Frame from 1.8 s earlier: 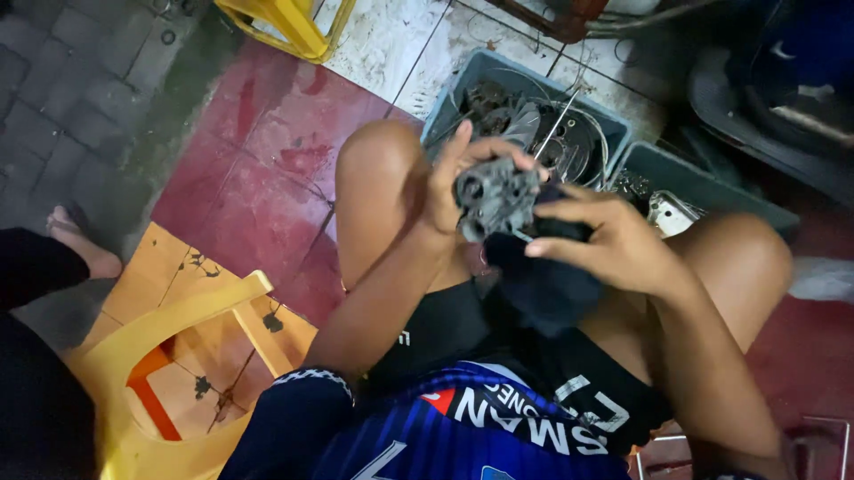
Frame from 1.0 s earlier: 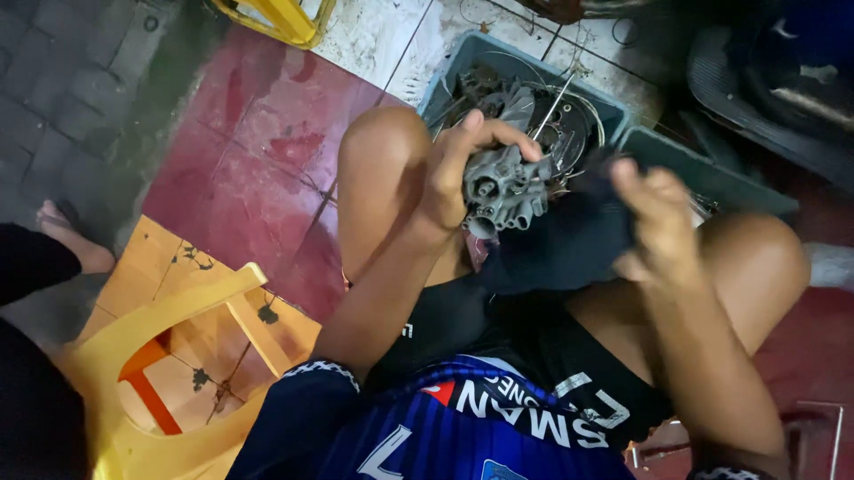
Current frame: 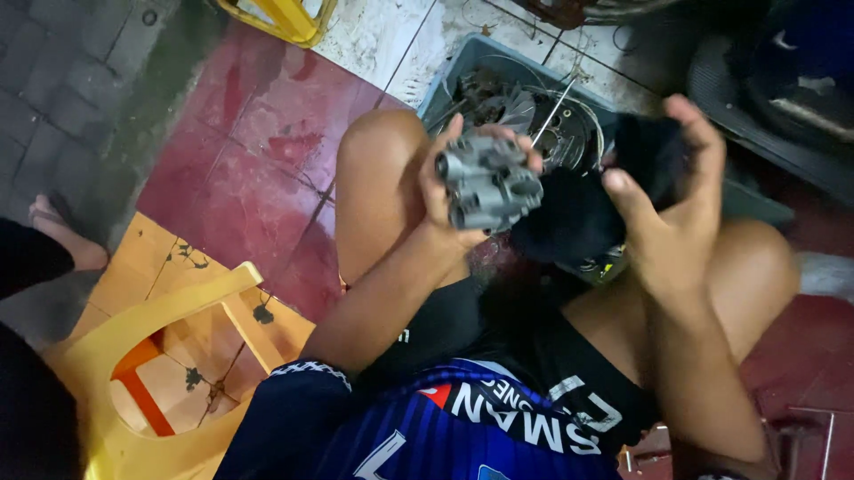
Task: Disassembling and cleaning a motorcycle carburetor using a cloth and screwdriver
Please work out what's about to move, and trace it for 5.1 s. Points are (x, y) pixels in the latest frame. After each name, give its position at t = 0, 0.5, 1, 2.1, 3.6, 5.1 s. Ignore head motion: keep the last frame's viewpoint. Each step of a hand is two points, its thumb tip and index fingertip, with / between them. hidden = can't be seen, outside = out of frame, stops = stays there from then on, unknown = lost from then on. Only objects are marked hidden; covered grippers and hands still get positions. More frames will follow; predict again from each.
gray metal carburetor body: (488, 183) (527, 182) (613, 216) (455, 268) (591, 258) (603, 270)
black cleaning cloth: (587, 207) (600, 154) (671, 278) (601, 331) (619, 282) (619, 282)
round metal washer plate: hidden hidden hidden (642, 315) (684, 289) (607, 268)
left hand: (454, 127)/(506, 140) (506, 136)/(572, 127) (604, 168)/(666, 188) (405, 190)/(501, 213) (574, 207)/(608, 224) (600, 237)/(621, 241)
right hand: (615, 170)/(669, 112) (602, 151)/(610, 121) (660, 290)/(683, 289) (650, 313)/(653, 310) (689, 287)/(685, 280) (595, 277)/(632, 255)

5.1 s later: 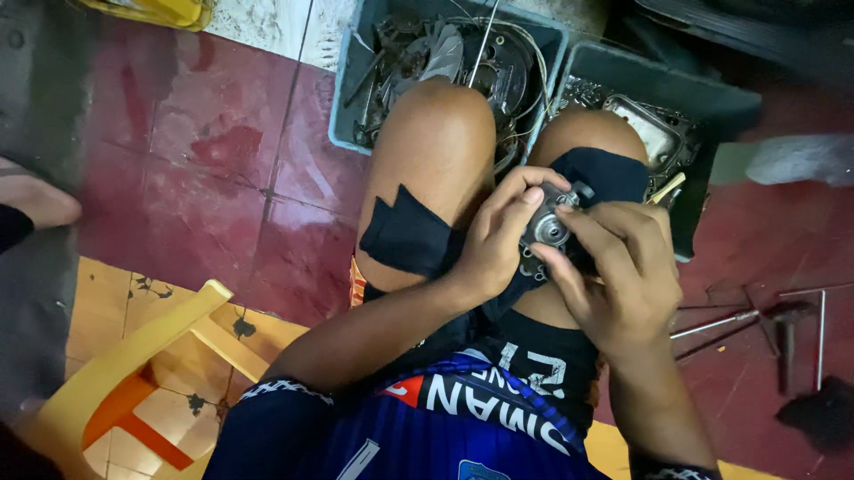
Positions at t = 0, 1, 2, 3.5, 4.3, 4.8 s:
gray metal carburetor body: (547, 229) (547, 222) (517, 196) (478, 175) (486, 197) (502, 194)
black cleaning cloth: (500, 267) (500, 267) (500, 267) (522, 235) (476, 296) (494, 287)
round metal washer plate: (548, 229) (523, 218) (482, 177) (439, 141) (450, 157) (473, 154)
left hand: (535, 194)/(563, 191) (528, 216)/(533, 182) (472, 166)/(513, 153) (423, 135)/(493, 125) (431, 151)/(507, 144) (455, 149)/(515, 140)
right hand: (535, 244)/(568, 212) (697, 169)/(698, 164) (614, 127)/(613, 134) (602, 236)/(604, 217) (534, 217)/(547, 215) (565, 235)/(587, 237)

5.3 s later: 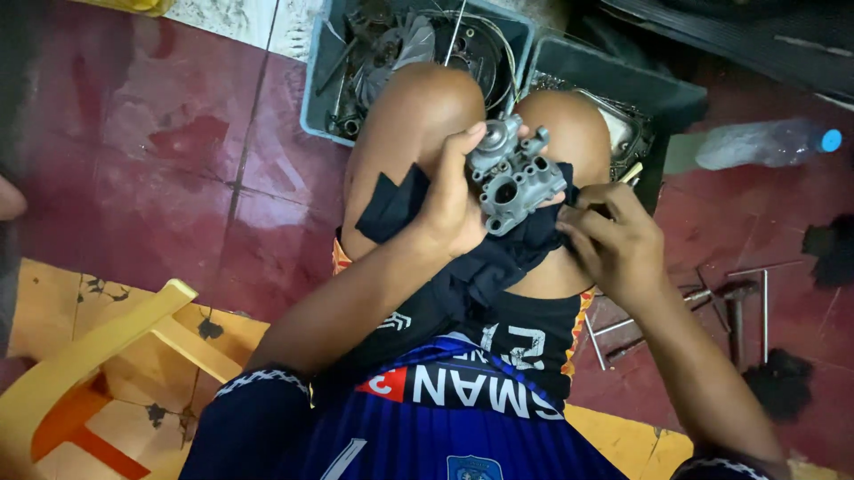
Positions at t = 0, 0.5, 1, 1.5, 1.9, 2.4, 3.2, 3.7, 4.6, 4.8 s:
gray metal carburetor body: (512, 173) (518, 176) (510, 205) (517, 192) (502, 185) (466, 169) (482, 166) (511, 194) (519, 168) (519, 166)
black cleaning cloth: (504, 251) (500, 257) (512, 263) (517, 253) (518, 254) (520, 238) (520, 238) (537, 236) (493, 281) (493, 281)
small metal screw: hidden hidden (553, 227) hidden hidden hidden hidden hidden (550, 183) (549, 183)
round metal washer plate: (494, 136) (496, 145) (500, 195) (502, 172) (471, 164) (429, 149) (445, 148) hidden hidden hidden
left hand: (484, 123)/(530, 122) (486, 135)/(522, 127) (498, 185)/(506, 151) (492, 169)/(504, 148) (459, 161)/(493, 137) (409, 146)/(456, 122) (433, 144)/(478, 120) (518, 201)/(524, 149) (545, 195)/(565, 154) (544, 194)/(568, 153)
right hand: (564, 217)/(566, 214) (554, 216)/(572, 200) (574, 212)/(579, 206) (562, 245)/(556, 226) (540, 249)/(574, 201) (512, 288)/(525, 239) (539, 301)/(539, 258) (579, 176)/(596, 185) (564, 199)/(561, 179) (553, 202)/(551, 187)

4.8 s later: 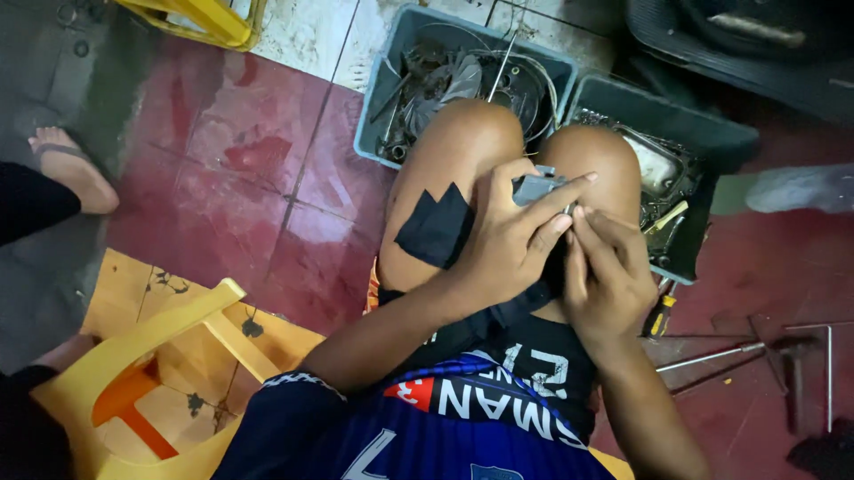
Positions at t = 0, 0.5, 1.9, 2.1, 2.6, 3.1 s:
gray metal carburetor body: (539, 191) (538, 219) (550, 230) (552, 233) (548, 240) (547, 242)
black cleaning cloth: (514, 300) (543, 270) (526, 295) stops
small metal screw: (570, 209) hidden hidden (613, 248) (563, 224) hidden
round metal washer plate: hidden hidden (546, 204) (550, 211) (557, 221) (556, 212)
left hand: (562, 217)/(585, 180) (535, 213)/(559, 181) (532, 199)/(564, 176) (534, 207)/(572, 188) (543, 217)/(577, 196) (542, 212)/(575, 191)
right hand: (574, 227)/(572, 212) (625, 194)/(620, 187) (594, 261)/(600, 252) (617, 253)/(623, 249) (573, 228)/(581, 227) (557, 226)/(561, 214)

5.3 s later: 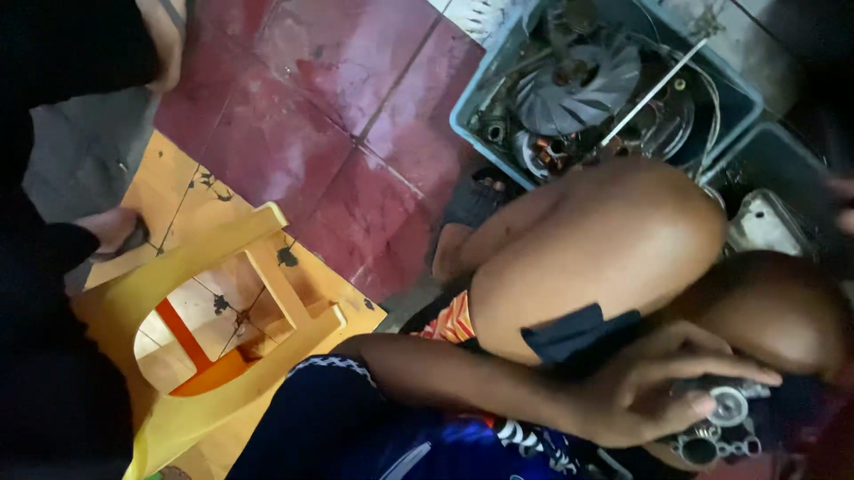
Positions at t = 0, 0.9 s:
gray metal carburetor body: (718, 420) (665, 431)
round metal washer plate: (726, 405) (668, 412)
left hand: (704, 394)/(762, 376) (645, 406)/(707, 377)

